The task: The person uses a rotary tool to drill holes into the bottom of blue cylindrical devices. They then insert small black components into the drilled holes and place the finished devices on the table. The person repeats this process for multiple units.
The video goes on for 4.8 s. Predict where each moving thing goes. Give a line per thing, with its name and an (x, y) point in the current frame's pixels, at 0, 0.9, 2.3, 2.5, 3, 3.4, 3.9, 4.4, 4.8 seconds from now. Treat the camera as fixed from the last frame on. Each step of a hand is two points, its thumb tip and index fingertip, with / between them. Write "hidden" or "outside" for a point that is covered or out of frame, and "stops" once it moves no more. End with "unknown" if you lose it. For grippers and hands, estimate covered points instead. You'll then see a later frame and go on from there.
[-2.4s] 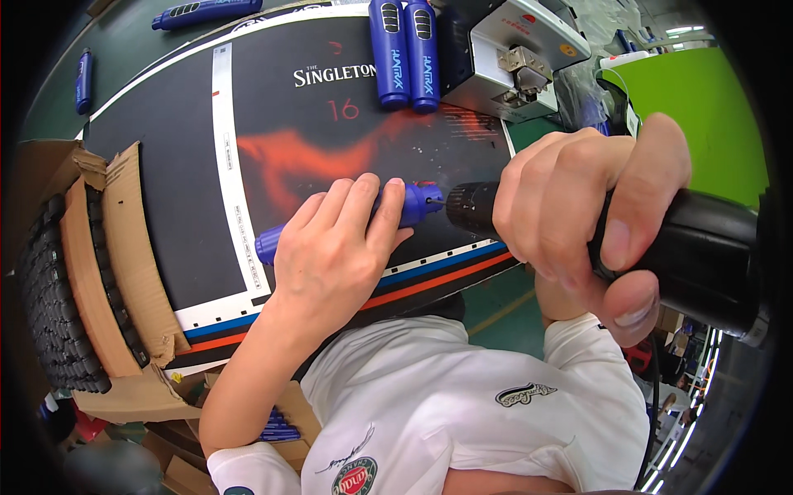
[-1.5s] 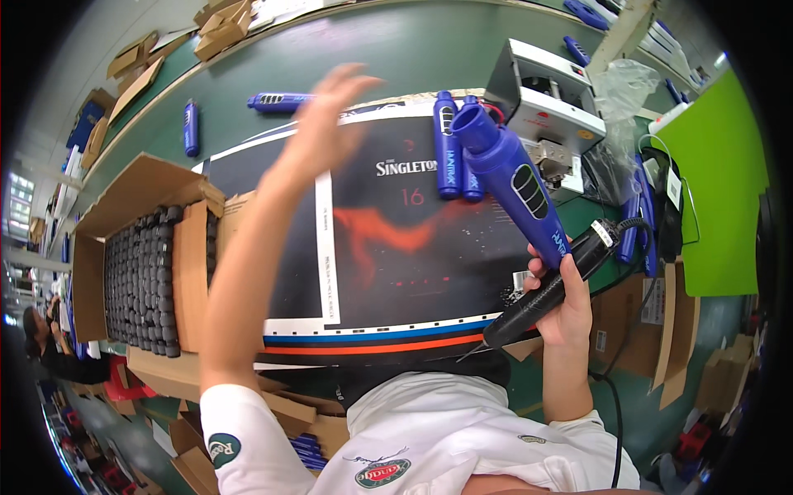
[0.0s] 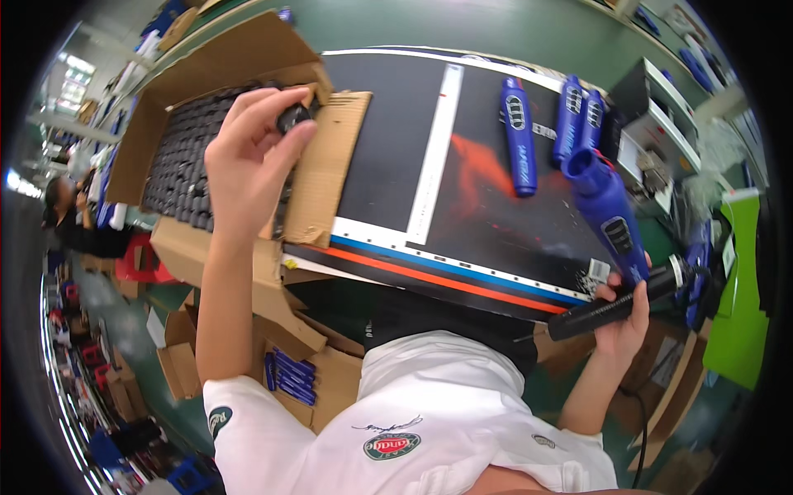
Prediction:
black corded rotary tool: (616, 301) (644, 309) (687, 280) (603, 142) (669, 232) (679, 264) (639, 307) (652, 284) (658, 301)
blue cylindrical device: (607, 217) (579, 254) (573, 222) (512, 167) (470, 147) (443, 139) (439, 19) (395, 13) (395, 13)
blue cylindrical device: (518, 136) (518, 136) (518, 136) (518, 136) (518, 136) (518, 136) (518, 136) (547, 132) (546, 171)
small black round component: (294, 119) (484, 209) (464, 210) (468, 201) hidden hidden hidden hidden hidden
left hand: (308, 136)/(301, 98) (475, 228)/(490, 174) (462, 229)/(476, 172) (478, 219)/(486, 153) (524, 183)/(528, 178) (517, 168)/(519, 159) (441, 21)/(458, 12) (517, 123)/(491, 85) (497, 194)/(514, 146)
right hand: (639, 284)/(638, 248) (638, 308)/(651, 265) (645, 251)/(678, 217) (524, 168)/(560, 122) (629, 179)/(647, 145) (698, 234)/(688, 198) (682, 300)/(667, 277) (683, 295)/(678, 252) (698, 311)/(692, 261)

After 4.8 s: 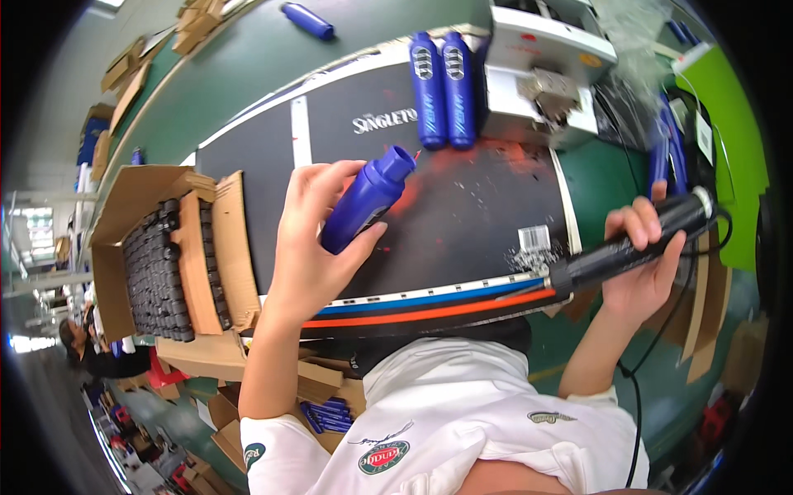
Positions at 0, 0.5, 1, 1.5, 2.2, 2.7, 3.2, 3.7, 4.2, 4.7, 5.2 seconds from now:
black corded rotary tool: (626, 247) (692, 216) (678, 99) (599, 69) (558, 194) (483, 230) (510, 235) (512, 253) (522, 241) (571, 236) (603, 239)
blue cylindrical device: (365, 202) (403, 228) (398, 228) (396, 227) (384, 234) (379, 236) (379, 235) (332, 237) (428, 213) (490, 200) (511, 214)
small black round component: hidden hidden hidden hidden hidden hidden hidden (143, 294) (166, 260) (239, 312) (297, 291)
left hand: (370, 221)/(361, 165) (411, 239)/(422, 198) (415, 243)/(418, 200) (413, 241)/(422, 199) (422, 242)/(420, 202) (424, 242)/(421, 201) (424, 245)/(421, 204) (344, 294)/(286, 216) (171, 251)/(161, 241) (307, 296)/(281, 247) (362, 286)/(345, 225)

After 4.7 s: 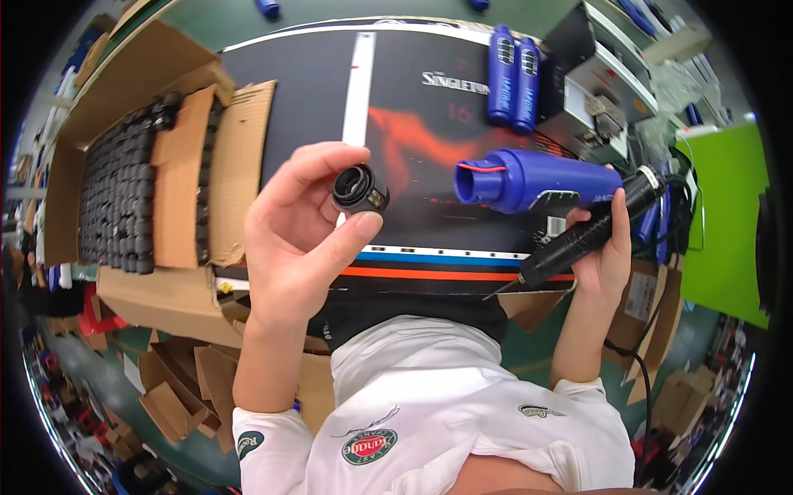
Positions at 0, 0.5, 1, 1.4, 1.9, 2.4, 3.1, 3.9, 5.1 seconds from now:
black corded rotary tool: (590, 231) (615, 239) (630, 247) (658, 246) (574, 86) (640, 188) (579, 224) (587, 229) (692, 146)
blue cylindrical device: (539, 182) (554, 198) (562, 208) (575, 197) (486, 112) (451, 106) outside outside outside
blue cylindrical device: (480, 4) (480, 4) (480, 4) (480, 4) (480, 4) (480, 4) (480, 4) outside (459, 175)
small black round component: (359, 189) (477, 178) (459, 200) (456, 198) hidden hidden hidden hidden hidden
left hand: (370, 220)/(359, 151) (442, 221)/(444, 151) (434, 233)/(435, 176) (445, 216)/(446, 168) (460, 160)/(459, 106) (479, 130)/(490, 119) outside (433, 10)/outside (440, 200)/(468, 163)
right hand: (617, 192)/(601, 165) (634, 212)/(627, 178) (647, 229)/(650, 184) (664, 221)/(677, 170) (493, 101)/(515, 43) (656, 124)/(651, 84) (604, 199)/(588, 170) (628, 219)/(607, 194) (738, 121)/(714, 100)

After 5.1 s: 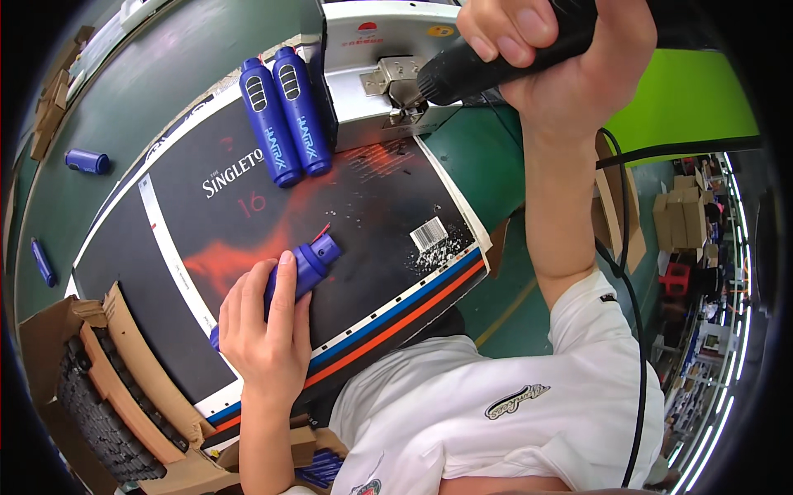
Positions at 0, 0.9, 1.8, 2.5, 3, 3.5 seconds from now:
black corded rotary tool: (539, 43) (471, 35) (393, 216) (291, 238) (298, 256) (312, 291)

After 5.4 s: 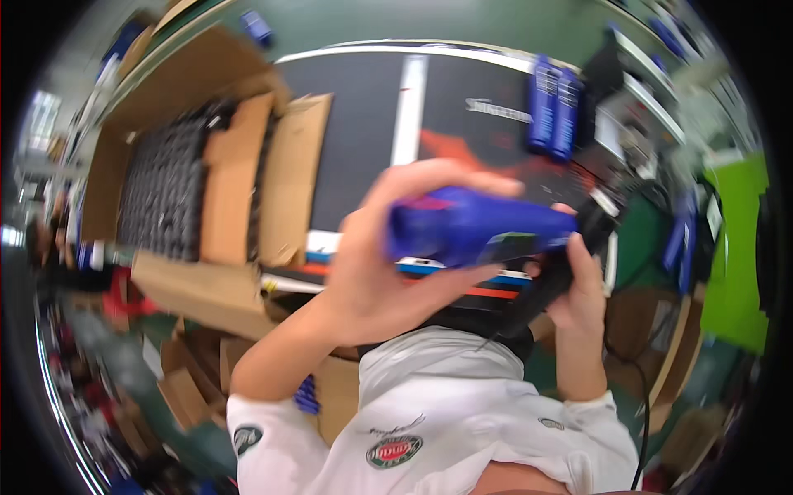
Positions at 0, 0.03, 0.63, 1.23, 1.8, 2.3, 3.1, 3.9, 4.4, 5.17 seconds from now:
black corded rotary tool: (560, 264) (562, 263) (604, 284) (626, 272) (653, 267) (694, 272) (538, 93) (609, 233) (613, 234) (592, 223)
blue cylindrical device: (477, 229) (465, 237) (527, 218) (558, 235) (574, 235) (584, 223) (446, 109) (396, 9) (351, 6) (351, 6)
blue cylindrical device: hidden hidden hidden hidden hidden hidden hidden outside outside (414, 104)
small black round component: hidden hidden (182, 136) (478, 229) (483, 231) (459, 214) hidden hidden hidden hidden
left hand: (509, 268)/(500, 160) (491, 272)/(484, 171) (178, 150)/(174, 133) (478, 252)/(473, 193) (470, 252)/(478, 199) (457, 239)/(469, 192) (494, 161)/(487, 129) (411, 27)/(417, 2) outside (378, 135)/(383, 97)
right hand: (565, 234)/(551, 204) (562, 231)/(550, 205) (617, 262)/(608, 235) (635, 247)/(630, 219) (656, 251)/(658, 213) (665, 255)/(683, 207) (507, 152)/(527, 106) (644, 209)/(626, 196) (627, 222)/(612, 207) (614, 192)/(594, 185)

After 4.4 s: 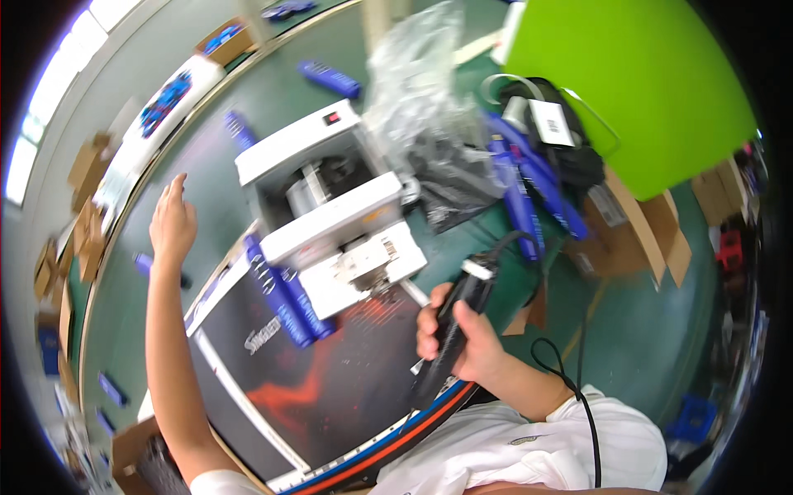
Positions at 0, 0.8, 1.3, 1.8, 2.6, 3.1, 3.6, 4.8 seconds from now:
black corded rotary tool: (452, 332) (433, 325) (436, 310) (446, 321) (468, 318) (510, 305) (557, 292) (322, 231)
blue cylindrical device: (242, 131) (236, 360) (251, 385) (251, 385) (251, 385) (300, 404) (311, 407) (313, 406)
left hand: (183, 206)/(178, 179) (243, 385)/(221, 358) unknown
right hand: (460, 304)/(435, 302) (425, 286)/(407, 290) (438, 267)/(422, 271) (448, 281)/(442, 290) (481, 273)/(462, 276) (572, 264)/(522, 255) (682, 269)/(625, 219) (240, 202)/(279, 214)

